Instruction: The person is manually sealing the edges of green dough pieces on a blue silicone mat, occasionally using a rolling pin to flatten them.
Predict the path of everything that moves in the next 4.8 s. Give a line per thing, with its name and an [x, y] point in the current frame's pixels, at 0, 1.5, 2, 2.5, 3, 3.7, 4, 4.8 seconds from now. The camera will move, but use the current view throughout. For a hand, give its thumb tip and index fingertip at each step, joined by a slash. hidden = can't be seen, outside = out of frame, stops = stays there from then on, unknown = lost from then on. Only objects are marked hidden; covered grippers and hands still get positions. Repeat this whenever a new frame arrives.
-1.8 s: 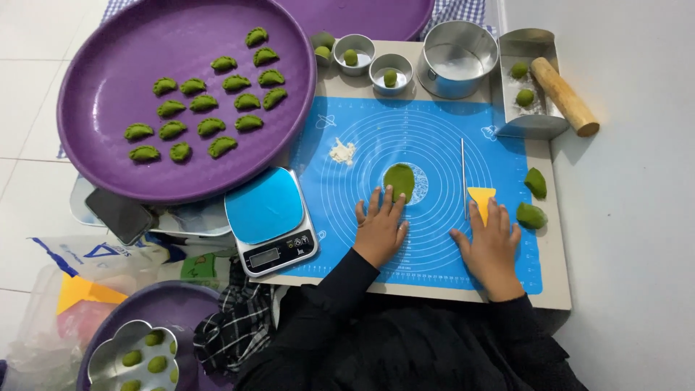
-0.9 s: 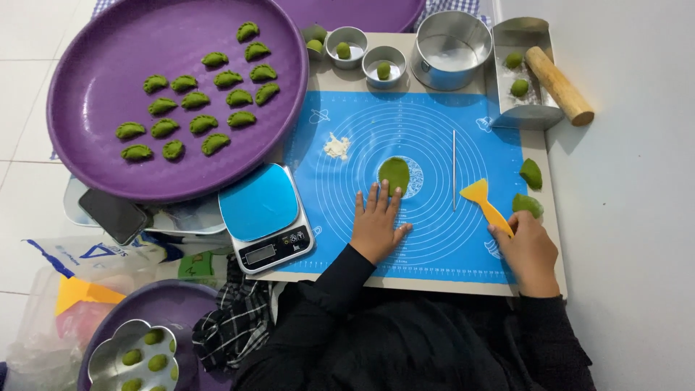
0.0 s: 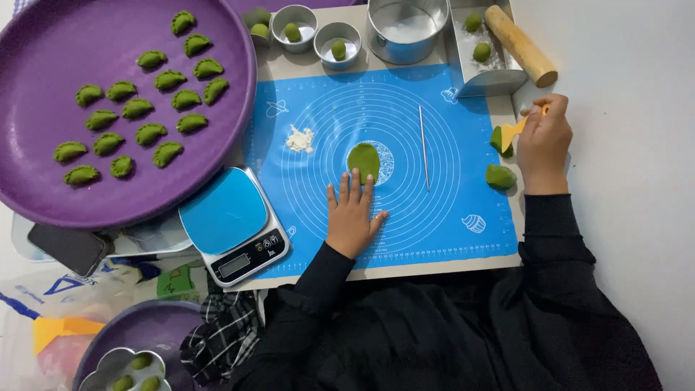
yellow plastic scraper: [518, 128] [503, 145] [514, 137] [509, 133] [505, 129] [498, 117] [477, 128] [469, 138]
angular green dough lump: [498, 139] [492, 151] [497, 152] [498, 140] [501, 138] [468, 140] [456, 149] [455, 153]
right hand: [538, 107]/[540, 100] [514, 124]/[521, 114] [533, 105]/[540, 98] [484, 148]/[500, 132] [510, 144]/[511, 131] [495, 119]/[489, 112] [504, 102]/[488, 99] [484, 115]/[478, 123]

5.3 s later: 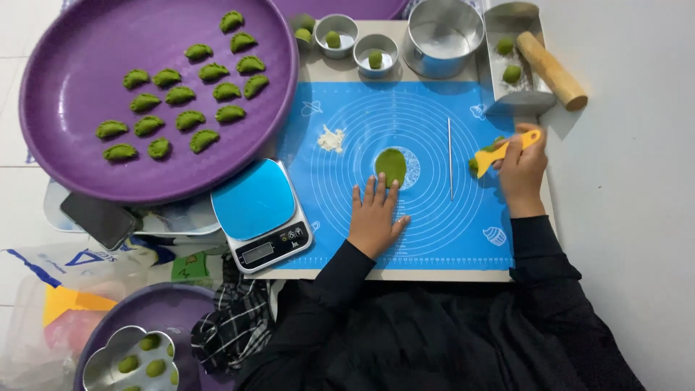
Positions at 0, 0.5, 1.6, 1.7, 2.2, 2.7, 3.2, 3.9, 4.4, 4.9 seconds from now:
yellow plastic scraper: [505, 151] [502, 152] [483, 153] [483, 153] [492, 159] [510, 178] [488, 196] [498, 195] stops
small green dough piece: hidden hidden [463, 167] [463, 167] [463, 167] [463, 167] [463, 167] [449, 165] [394, 194] [391, 199]
left hand: [408, 216]/[394, 181] [408, 211]/[394, 178] [412, 217]/[410, 202] [410, 218]/[410, 202] [411, 220]/[411, 202] [410, 220]/[411, 202] [409, 220]/[410, 202] [407, 211]/[410, 198] [392, 199]/[394, 187] [383, 202]/[389, 194]
right hand: [517, 135]/[520, 127] [526, 138]/[524, 126] [484, 141]/[487, 148] [483, 139]/[487, 145] [497, 147]/[503, 150] [515, 162]/[517, 157] [490, 211]/[478, 191] [447, 167]/[445, 170] [394, 201]/[398, 193] [393, 202]/[394, 195]

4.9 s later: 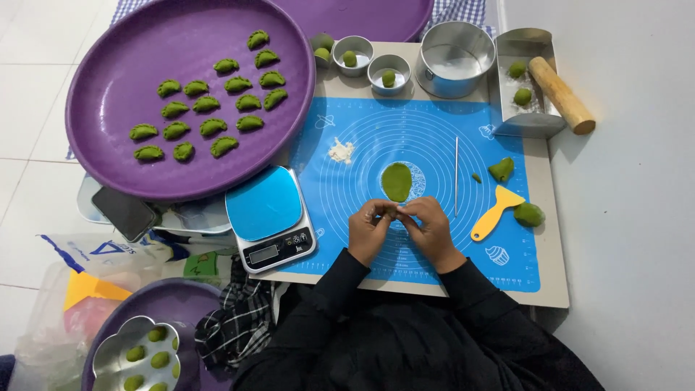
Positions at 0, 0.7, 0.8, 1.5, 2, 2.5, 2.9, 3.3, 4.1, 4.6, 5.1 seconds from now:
left hand: [388, 212]/[394, 205] [397, 217]/[399, 191] [398, 215]/[399, 192] [394, 208]/[401, 203] [404, 216]/[408, 206] [396, 208]/[409, 196] [402, 212]/[403, 198] [394, 205]/[399, 200] [394, 208]/[405, 206] [396, 211]/[401, 207] [400, 213]/[410, 205]
right hand: [398, 213]/[399, 206] [398, 213]/[399, 200] [401, 211]/[399, 202] [399, 213]/[399, 210] [405, 208]/[407, 207] [404, 210]/[405, 211] [407, 202]/[404, 215] [400, 211]/[402, 208] stops

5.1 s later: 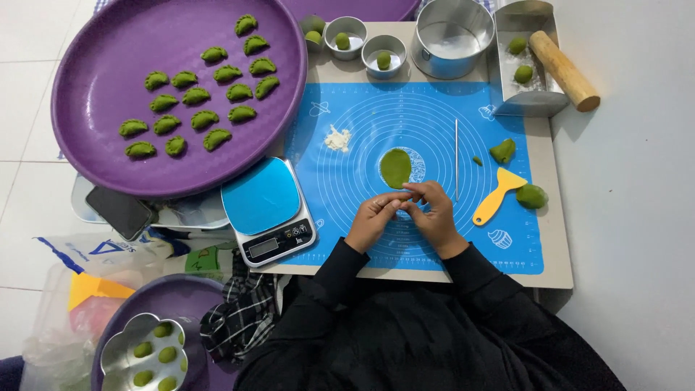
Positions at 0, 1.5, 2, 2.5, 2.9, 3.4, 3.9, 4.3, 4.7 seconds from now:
left hand: [398, 201]/[407, 193] [390, 197]/[397, 191] [386, 196]/[388, 180] [387, 198]/[393, 177] [387, 200]/[394, 180] [393, 196]/[398, 194] [400, 201]/[409, 201] [394, 197]/[404, 198] [392, 201]/[396, 177]
right hand: [397, 204]/[403, 185] [392, 203]/[389, 193] [395, 202]/[395, 183] [394, 201]/[399, 199] [393, 201]/[397, 192] [395, 205]/[401, 201] [393, 209]/[395, 189] [387, 217]/[393, 189] [399, 203]/[401, 191]

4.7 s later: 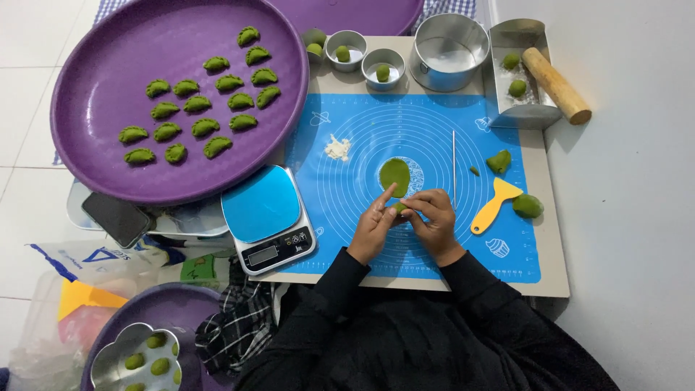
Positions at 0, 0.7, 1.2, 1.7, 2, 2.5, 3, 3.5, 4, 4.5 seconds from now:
left hand: [392, 209]/[396, 185] [384, 205]/[385, 180] [399, 209]/[402, 203] [393, 207]/[398, 201] [395, 208]/[401, 205] [396, 212]/[402, 199] [390, 209]/[398, 199] [394, 210]/[403, 205] [394, 213]/[402, 196] [395, 210]/[399, 202]
right hand: [400, 210]/[401, 198] [388, 225]/[388, 205] [402, 208]/[401, 202] [397, 211]/[398, 203] [392, 217]/[401, 212] [395, 210]/[402, 207] [393, 212]/[400, 207] [401, 205]/[399, 202] [396, 210]/[400, 204] [396, 210]/[403, 202]

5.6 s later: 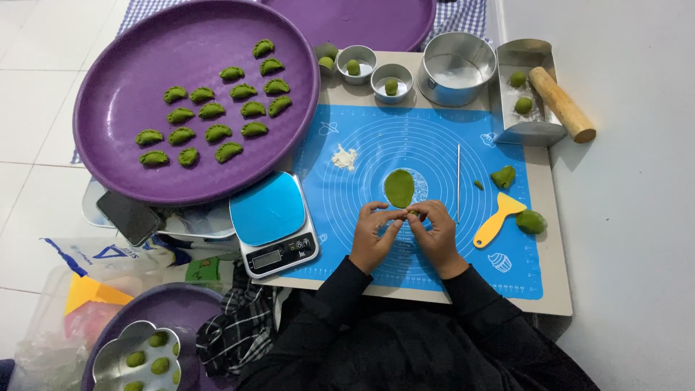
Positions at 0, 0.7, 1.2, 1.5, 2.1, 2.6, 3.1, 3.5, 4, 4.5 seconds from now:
small green dough piece: [405, 216] [402, 223] [397, 222] [407, 221] [412, 227] [404, 221] [404, 223] [400, 223] [399, 223] [386, 221]
left hand: [398, 218]/[407, 209] [397, 218]/[403, 216] [396, 218]/[392, 202] [394, 215]/[402, 218] [408, 228]/[412, 221] [397, 220]/[401, 215] [401, 223]/[404, 217] [400, 220]/[392, 231] [402, 222]/[409, 209] [378, 208]/[393, 218]
right hand: [408, 213]/[407, 206] [401, 226]/[403, 205] [394, 227]/[398, 211] [398, 223]/[404, 215] [407, 224]/[404, 237] [400, 222]/[402, 210] [403, 221]/[405, 231] [396, 227]/[401, 215] [397, 224]/[397, 216] [395, 225]/[397, 222]

